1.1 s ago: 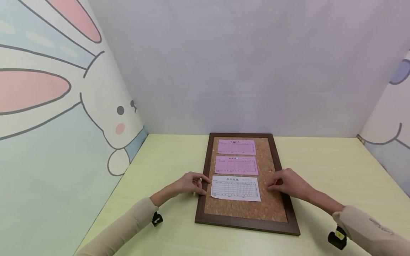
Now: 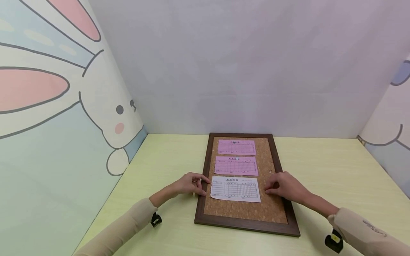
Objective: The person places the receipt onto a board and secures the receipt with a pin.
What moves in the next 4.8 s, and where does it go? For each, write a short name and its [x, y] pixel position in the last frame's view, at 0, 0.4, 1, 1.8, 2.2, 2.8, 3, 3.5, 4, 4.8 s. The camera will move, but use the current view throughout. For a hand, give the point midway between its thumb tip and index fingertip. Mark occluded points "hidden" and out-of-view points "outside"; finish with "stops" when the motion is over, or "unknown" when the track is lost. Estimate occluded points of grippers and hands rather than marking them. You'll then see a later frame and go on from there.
small push pin: [265, 190] [265, 190] [265, 190] [265, 190] [265, 190] [267, 193] [267, 191] [257, 182] [237, 177] [229, 179]
right hand: [267, 194] [268, 195] [268, 196] [268, 196] [268, 196] [269, 197] [268, 195] [259, 186] [239, 180] [231, 181]

